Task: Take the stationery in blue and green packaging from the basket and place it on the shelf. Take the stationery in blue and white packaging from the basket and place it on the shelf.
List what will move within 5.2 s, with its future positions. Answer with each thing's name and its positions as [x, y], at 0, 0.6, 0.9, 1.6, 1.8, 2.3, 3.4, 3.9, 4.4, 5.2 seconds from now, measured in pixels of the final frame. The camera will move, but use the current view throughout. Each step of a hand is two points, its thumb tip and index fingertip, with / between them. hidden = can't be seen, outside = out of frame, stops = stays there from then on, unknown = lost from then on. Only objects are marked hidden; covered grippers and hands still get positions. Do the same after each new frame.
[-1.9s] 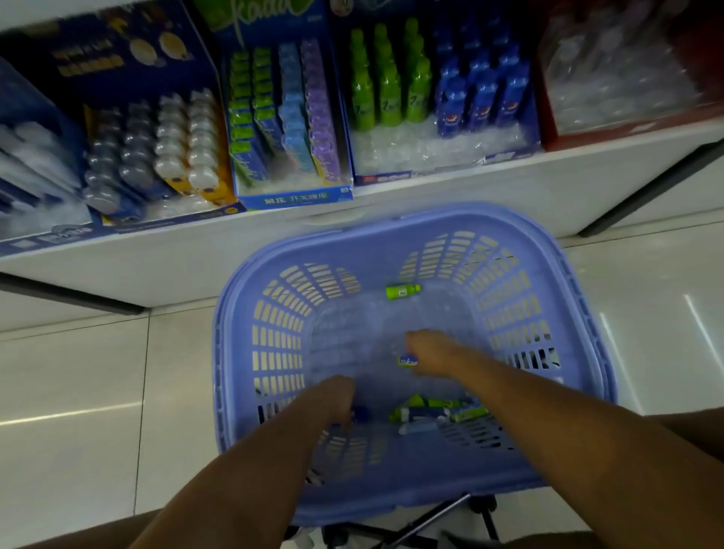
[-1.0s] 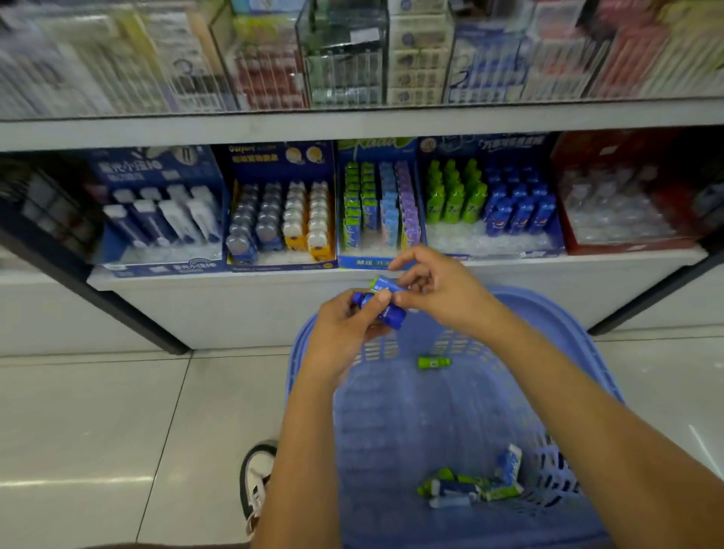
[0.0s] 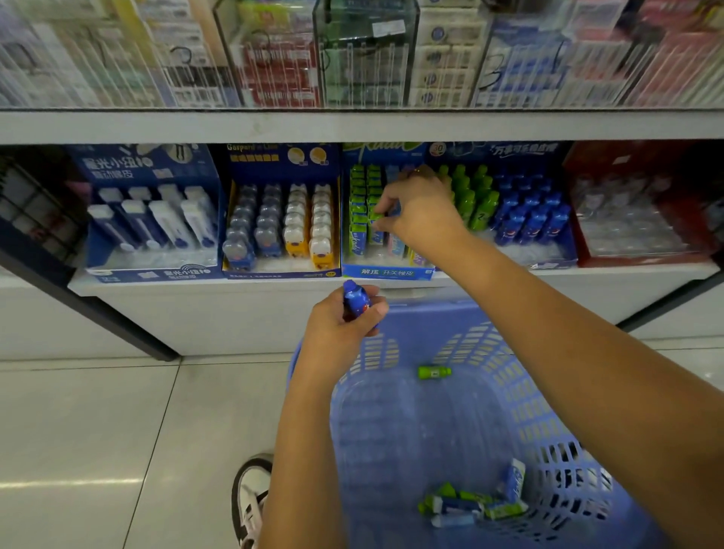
small blue Pepsi bottle: [355, 300] [364, 286] [424, 281] [572, 230] [561, 233] [563, 240] stops
blue and green Kada eraser: [514, 480] [514, 480] [514, 480] [514, 480] [514, 480] [514, 480] [508, 480] [496, 410] [512, 282] [377, 236]
blue and white eraser pack: [458, 505] [458, 505] [458, 505] [458, 505] [458, 505] [458, 505] [465, 509] [465, 521] [461, 332] [333, 286]
left hand: [381, 301]/[378, 290] [387, 299]/[388, 288] [436, 291]/[441, 280] [513, 296]/[507, 246] [505, 298]/[508, 246] [511, 297]/[507, 248] [459, 509]/[444, 498] [472, 511]/[461, 516] [461, 337]/[456, 339] [338, 284]/[344, 282]
right hand: [373, 218]/[376, 208] [368, 220]/[379, 198] [426, 255]/[422, 253] [583, 231]/[583, 209] [571, 235]/[568, 217] [572, 240]/[572, 218] [523, 475]/[527, 472] [504, 417]/[510, 423] [519, 293]/[526, 286] [373, 227]/[375, 213]

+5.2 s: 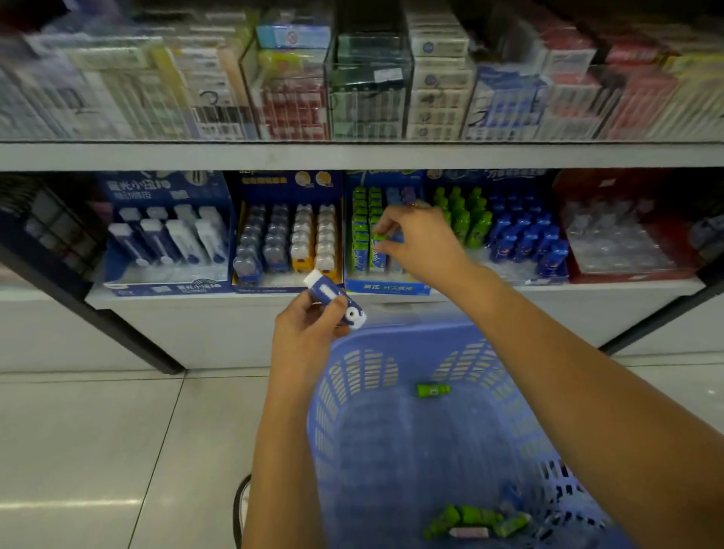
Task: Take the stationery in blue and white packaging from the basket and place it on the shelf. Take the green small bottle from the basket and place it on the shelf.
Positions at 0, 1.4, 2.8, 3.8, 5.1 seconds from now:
blue and white eraser pack: [336, 300] [327, 293] [125, 253] [146, 264] [146, 264]
small green 7up bottle: [481, 516] [481, 516] [481, 516] [481, 516] [493, 279]
small green 7up bottle: [442, 523] [442, 523] [442, 523] [442, 523] [452, 312]
left hand: [342, 298]/[347, 296] [343, 299]/[343, 289] [168, 300]/[152, 273] [459, 486]/[451, 482] [475, 299]/[471, 314]
right hand: [374, 245]/[376, 232] [372, 250]/[373, 238] [121, 238]/[123, 233] [491, 487]/[479, 477] [500, 286]/[497, 270]

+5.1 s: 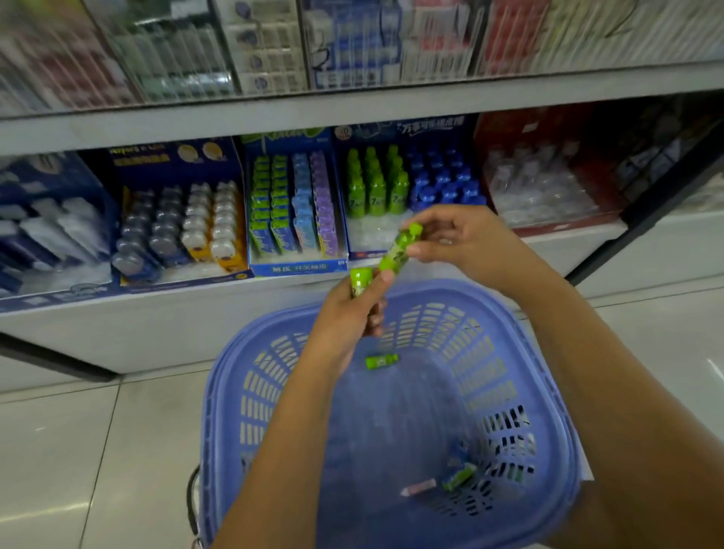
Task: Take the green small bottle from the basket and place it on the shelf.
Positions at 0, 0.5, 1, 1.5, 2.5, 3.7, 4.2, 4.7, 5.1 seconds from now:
small green 7up bottle: [400, 248] [359, 207] stops
small green 7up bottle: [362, 288] [330, 285] [333, 261] [391, 205] [380, 210] stops
small green 7up bottle: [381, 361] [381, 361] [381, 361] [381, 361] [381, 361] [395, 347] [379, 297] [416, 199] [403, 203]
blue eraser with clear cap: [459, 454] [459, 454] [459, 454] [459, 454] [459, 454] [422, 352] [399, 313] [355, 291] [342, 287]
left hand: [387, 271]/[385, 287] [327, 275]/[353, 273] [332, 257]/[341, 252] [392, 221]/[396, 214] [379, 334]/[385, 332] [400, 356]/[401, 357] [373, 299]/[398, 295] [357, 291]/[364, 280] [344, 287]/[348, 272]
right hand: [409, 254]/[407, 236] [359, 212]/[356, 182] [370, 226]/[378, 208] [398, 209]/[401, 185] [390, 298]/[400, 292] [419, 360]/[419, 360] [392, 290]/[382, 267] [418, 202]/[418, 179] [400, 204]/[392, 177]

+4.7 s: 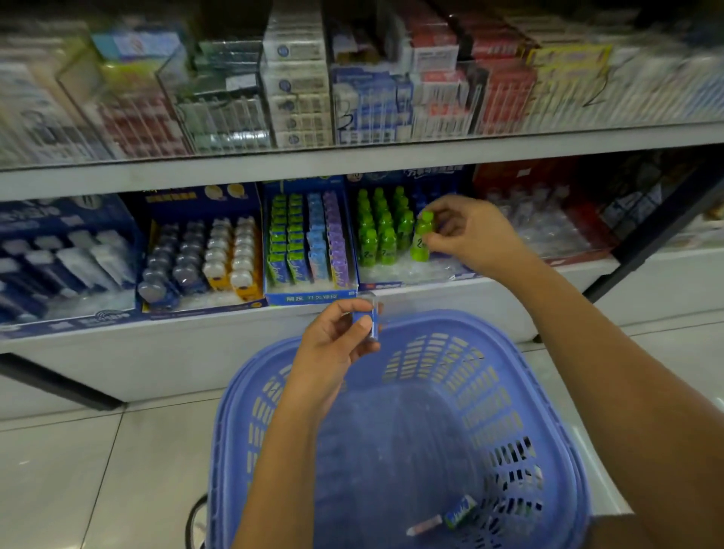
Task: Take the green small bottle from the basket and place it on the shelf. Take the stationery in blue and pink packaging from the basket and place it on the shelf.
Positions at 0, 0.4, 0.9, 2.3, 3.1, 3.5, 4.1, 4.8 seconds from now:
small green 7up bottle: [422, 235] [408, 239] stops
blue eraser with clear cap: [365, 320] [352, 315] [357, 305] [174, 281] [186, 288] stops
blue and green Kada eraser: [459, 512] [459, 512] [459, 512] [459, 512] [459, 512] [459, 512] [455, 513] [391, 391]
blue and pink eraser pack: [424, 526] [424, 526] [424, 526] [424, 526] [424, 526] [424, 526] [428, 521] [370, 381]
left hand: [367, 321]/[375, 310] [355, 316]/[360, 303] [361, 311]/[362, 299] [156, 314]/[156, 296] [169, 323]/[168, 305] [373, 386]/[377, 389] [425, 502]/[416, 496] [375, 378]/[378, 382]
right hand: [424, 239]/[424, 218] [407, 240]/[399, 215] [413, 246]/[401, 222] [172, 280]/[179, 261] [181, 288]/[184, 274] [394, 406]/[398, 396] [474, 493]/[468, 495] [395, 401]/[394, 404]

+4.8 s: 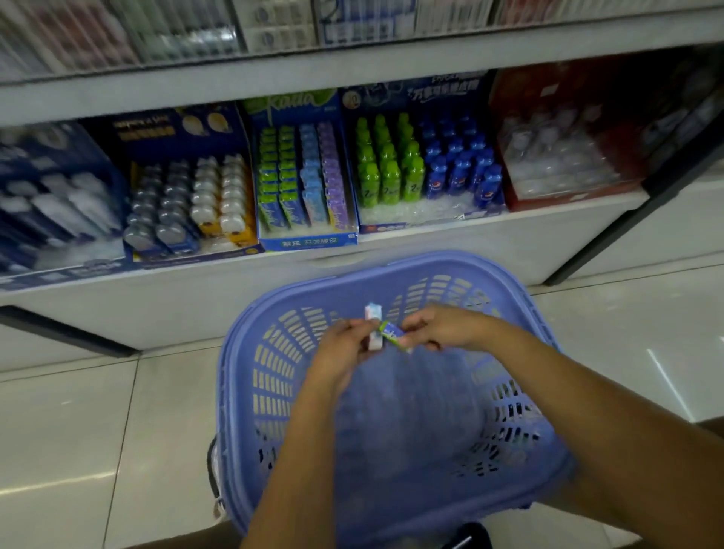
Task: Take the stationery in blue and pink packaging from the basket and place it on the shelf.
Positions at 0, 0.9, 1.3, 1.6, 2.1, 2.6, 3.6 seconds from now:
blue and green Kada eraser: [395, 335] [292, 208] [293, 211] [296, 216] [280, 206] stops
blue and pink eraser pack: [373, 326] [225, 262] [244, 259] [251, 256] [301, 200] [311, 204] [310, 211]
left hand: [379, 323]/[382, 327] [223, 259]/[231, 257] [241, 257]/[246, 246] [254, 259]/[248, 237] [283, 225]/[275, 204] [297, 237]/[287, 196] [278, 230]/[271, 191]
right hand: [399, 345]/[398, 348] [290, 206]/[293, 192] [296, 211]/[298, 198] [293, 220]/[293, 204] [308, 189]/[306, 178] [312, 193]/[316, 182] [330, 211]/[323, 195]

